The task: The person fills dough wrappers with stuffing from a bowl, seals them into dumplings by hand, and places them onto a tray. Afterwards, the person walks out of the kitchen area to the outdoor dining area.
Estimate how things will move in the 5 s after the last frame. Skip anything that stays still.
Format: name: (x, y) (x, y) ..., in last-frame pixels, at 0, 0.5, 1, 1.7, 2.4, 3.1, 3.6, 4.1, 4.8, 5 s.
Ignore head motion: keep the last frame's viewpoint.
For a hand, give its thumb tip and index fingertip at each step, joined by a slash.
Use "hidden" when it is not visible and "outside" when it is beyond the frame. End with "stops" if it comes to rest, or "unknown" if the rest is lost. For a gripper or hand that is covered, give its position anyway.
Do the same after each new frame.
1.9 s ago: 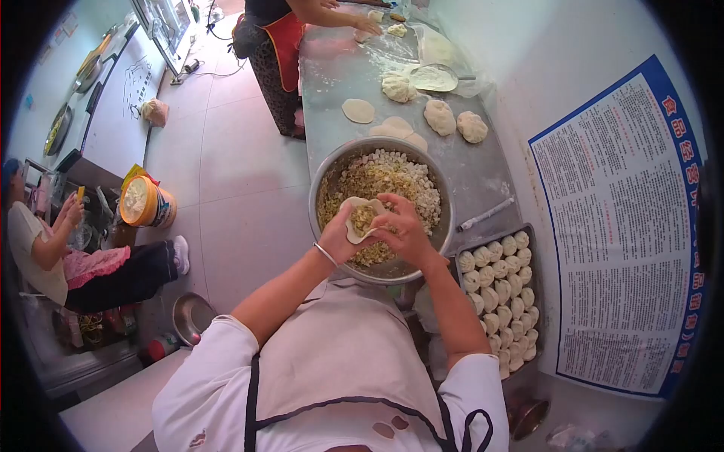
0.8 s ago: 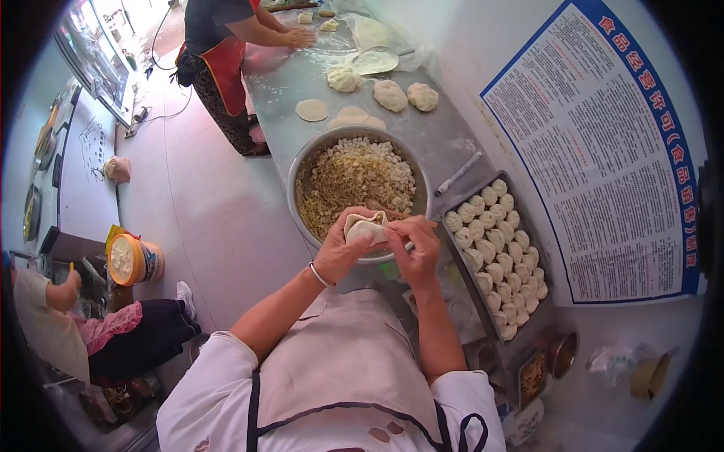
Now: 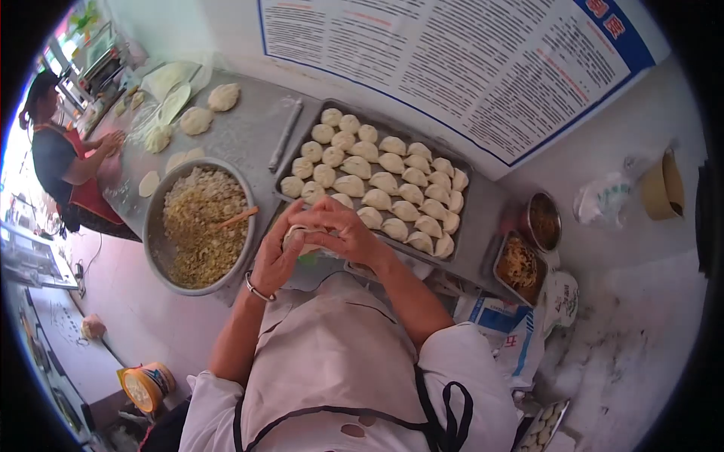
hand-folded dumpling: (301, 238) (356, 229) (263, 264) (195, 311) (235, 297) (299, 234) stops
left hand: (304, 234)/(300, 204) (365, 220)/(360, 197) (227, 257)/(259, 239) (184, 303)/(191, 300) (221, 269)/(249, 268) (278, 209)/(299, 212) (269, 218)/(290, 213) (267, 222)/(286, 211) stops
right hand: (311, 235)/(303, 223) (362, 219)/(354, 215) (270, 266)/(256, 240) (187, 310)/(189, 304) (232, 310)/(222, 287) (361, 185)/(358, 184) (401, 151)/(410, 148) (405, 149)/(414, 148) (394, 140)/(394, 131) (390, 148)/(387, 137)

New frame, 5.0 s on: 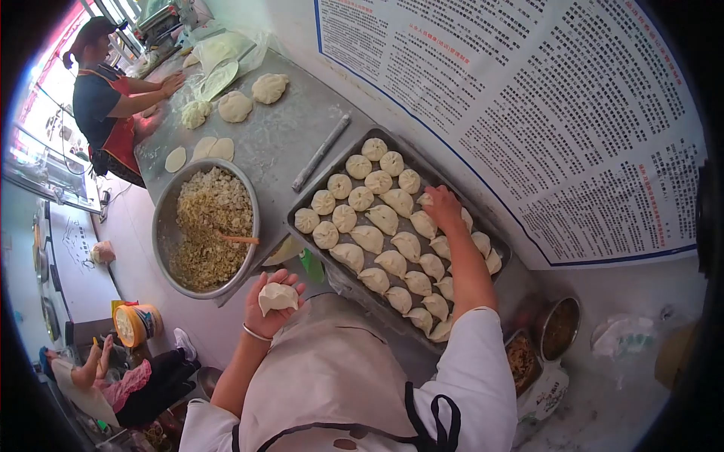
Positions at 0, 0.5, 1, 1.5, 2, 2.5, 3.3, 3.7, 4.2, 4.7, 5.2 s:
hand-folded dumpling: (278, 297) (283, 298) (296, 300) (296, 303) (277, 303) (204, 306) (138, 345) (152, 344) (156, 349) (155, 342) (151, 342)
left hand: (261, 274)/(281, 271) (266, 275)/(288, 274) (280, 275)/(303, 277) (281, 277)/(305, 279) (266, 280)/(286, 283) (181, 286)/(198, 280) (119, 330)/(135, 323) (147, 319)/(154, 320) (141, 329)/(158, 314) (144, 344)/(147, 321) (134, 341)/(140, 329)
right hand: (428, 208)/(429, 193) (451, 202)/(453, 194) (459, 221)/(461, 205) (453, 239)/(457, 223) (435, 233)/(440, 217) (204, 323)/(184, 293) (144, 354)/(130, 343) (151, 357)/(132, 345) (156, 366)/(138, 350) (157, 352)/(153, 332) (146, 339)/(150, 326)

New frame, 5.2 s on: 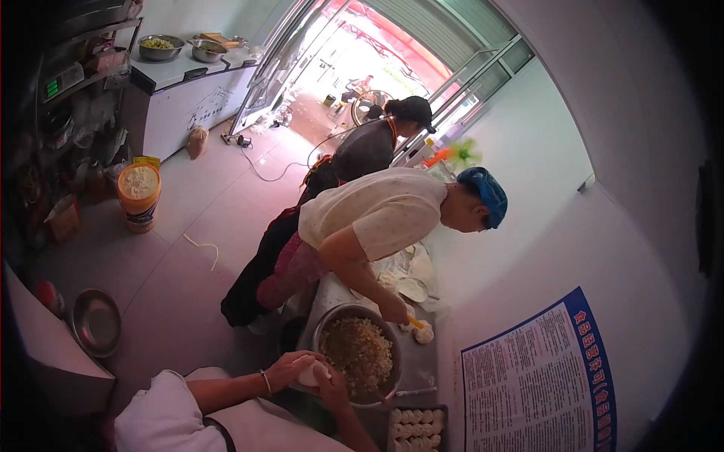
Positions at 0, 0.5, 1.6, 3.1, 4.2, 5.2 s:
hand-folded dumpling: (312, 374) (310, 374) (321, 381) outside (445, 451) hidden
left hand: (312, 358)/(322, 359) (311, 359)/(317, 365) (327, 360)/(334, 364) (412, 446)/(408, 451) (395, 440)/(390, 442) (196, 236)/(205, 243)
right hand: (314, 368)/(311, 360) (322, 364)/(312, 361) (331, 376)/(327, 375) outside outside/(451, 448) (415, 257)/(413, 225)

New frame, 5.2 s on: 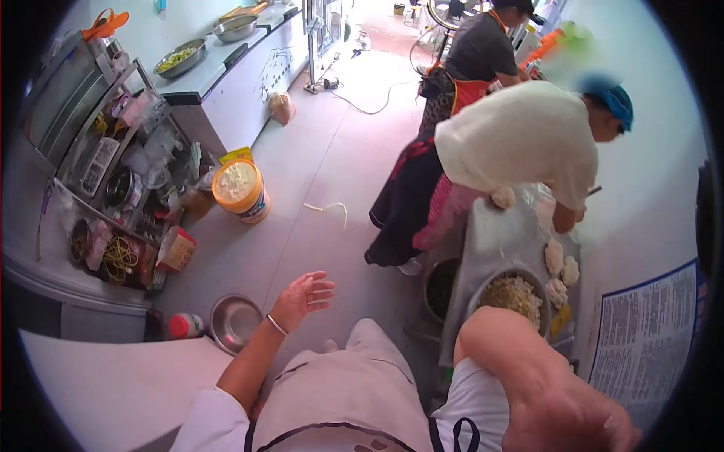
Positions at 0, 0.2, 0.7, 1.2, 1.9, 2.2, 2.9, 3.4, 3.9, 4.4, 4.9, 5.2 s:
left hand: (310, 278)/(324, 275) (277, 224)/(289, 223) (211, 254)/(215, 261) (262, 83)/(263, 88) (312, 50)/(311, 52) (350, 20)/(349, 22) (358, 10)/(356, 11) outside outside outside stops

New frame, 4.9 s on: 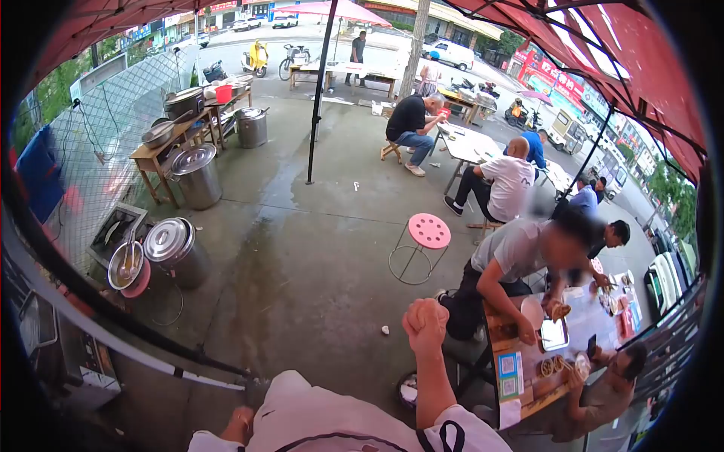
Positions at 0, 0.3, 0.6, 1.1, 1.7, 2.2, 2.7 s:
left hand: (252, 407)/(252, 411) (241, 356)/(239, 361) (301, 169)/(300, 172) (303, 176)/(300, 178) (346, 100)/(346, 102) (338, 103)/(337, 106) (349, 87)/(350, 88)
right hand: (431, 301)/(427, 324) (399, 183)/(395, 197) (408, 129)/(406, 139) (385, 87)/(387, 92) (385, 70)/(385, 72) (382, 65)/(381, 64) (394, 63)/(393, 64)

